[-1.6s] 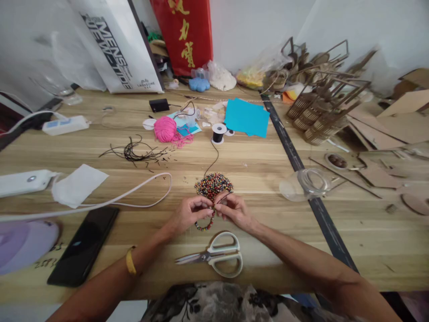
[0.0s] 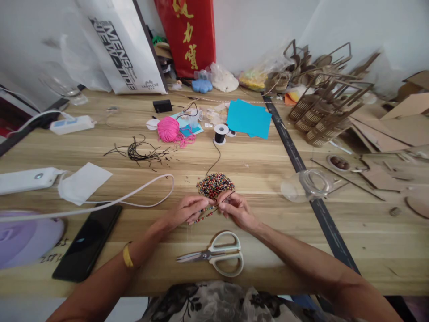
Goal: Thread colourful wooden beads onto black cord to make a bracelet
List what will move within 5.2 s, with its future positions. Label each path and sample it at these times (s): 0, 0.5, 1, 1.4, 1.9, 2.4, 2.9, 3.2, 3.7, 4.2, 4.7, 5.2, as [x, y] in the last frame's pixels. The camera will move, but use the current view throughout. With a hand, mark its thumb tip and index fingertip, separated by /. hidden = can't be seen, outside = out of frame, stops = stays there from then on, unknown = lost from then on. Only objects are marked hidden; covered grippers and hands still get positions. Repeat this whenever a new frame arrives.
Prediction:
colourful beaded bracelet: [205, 215] [209, 213] [211, 211] [205, 216] [205, 219] [205, 219] [205, 219] [205, 219] [204, 217] [204, 218] [204, 223] [208, 225]
left hand: [209, 203]/[213, 210] [214, 210]/[213, 213] [214, 207]/[210, 213] [212, 204]/[211, 211] [215, 206]/[211, 213] [216, 208]/[215, 213] [215, 207]/[214, 213] [216, 207]/[214, 208] [213, 202]/[209, 206] [213, 202]/[208, 206] [216, 212]/[215, 218] [220, 220]/[214, 218]
right hand: [220, 205]/[220, 205] [219, 210]/[218, 210] [220, 203]/[220, 202] [219, 204]/[219, 202] [215, 209]/[213, 205] [217, 205]/[217, 205] [219, 203]/[219, 203] [219, 203]/[219, 203] [217, 205]/[217, 204] [214, 215]/[213, 215] [217, 213]/[211, 212] [213, 214]/[215, 214]

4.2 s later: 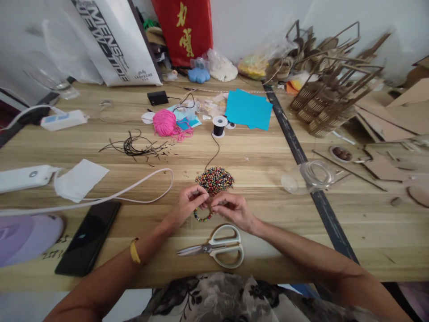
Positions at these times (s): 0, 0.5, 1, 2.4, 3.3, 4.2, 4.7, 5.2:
colourful beaded bracelet: [203, 213] [203, 218] [208, 219] [208, 204] [217, 214] stops
long black cord: [214, 157] [214, 157] [214, 157] [256, 166] [246, 177] [250, 179] stops
left hand: [212, 197]/[208, 200] [216, 207]/[214, 212] [220, 214]/[213, 212] [213, 201]/[209, 205] [223, 203]/[219, 208] [219, 201]/[215, 203] stops
right hand: [213, 209]/[212, 209] [216, 208]/[210, 206] [212, 208]/[214, 208] [261, 189]/[260, 191] [221, 205]/[220, 204] stops

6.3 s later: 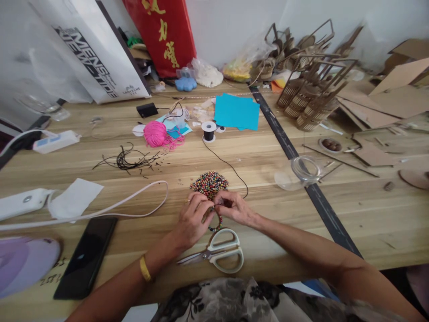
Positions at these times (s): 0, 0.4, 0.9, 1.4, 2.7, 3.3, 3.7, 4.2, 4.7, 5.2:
colourful beaded bracelet: [214, 221] [214, 221] [213, 222] [213, 222] [209, 224] stops
left hand: [212, 210]/[214, 207] [212, 211]/[214, 209] [211, 210]/[216, 209] [211, 208]/[214, 210] [215, 213]/[209, 215] [215, 212]/[210, 214] stops
right hand: [217, 209]/[218, 209] [216, 209]/[217, 210] [216, 210]/[218, 211] [217, 210]/[218, 212] [211, 220]/[210, 216] [214, 215]/[210, 215] [214, 213]/[212, 215] stops

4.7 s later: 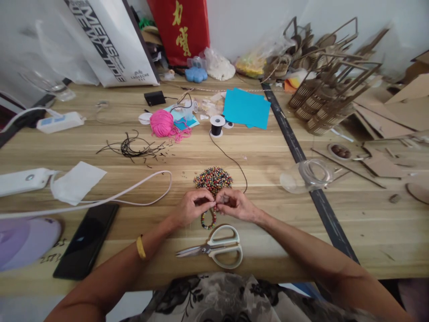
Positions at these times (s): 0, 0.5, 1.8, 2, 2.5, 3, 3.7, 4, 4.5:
right hand: [216, 209]/[218, 206] [216, 207]/[218, 209] [218, 209]/[215, 207] [217, 211]/[213, 208] [220, 206]/[215, 202] [218, 207]/[215, 207] [218, 210]/[217, 211] [217, 210]/[218, 212] [216, 214]/[215, 216]

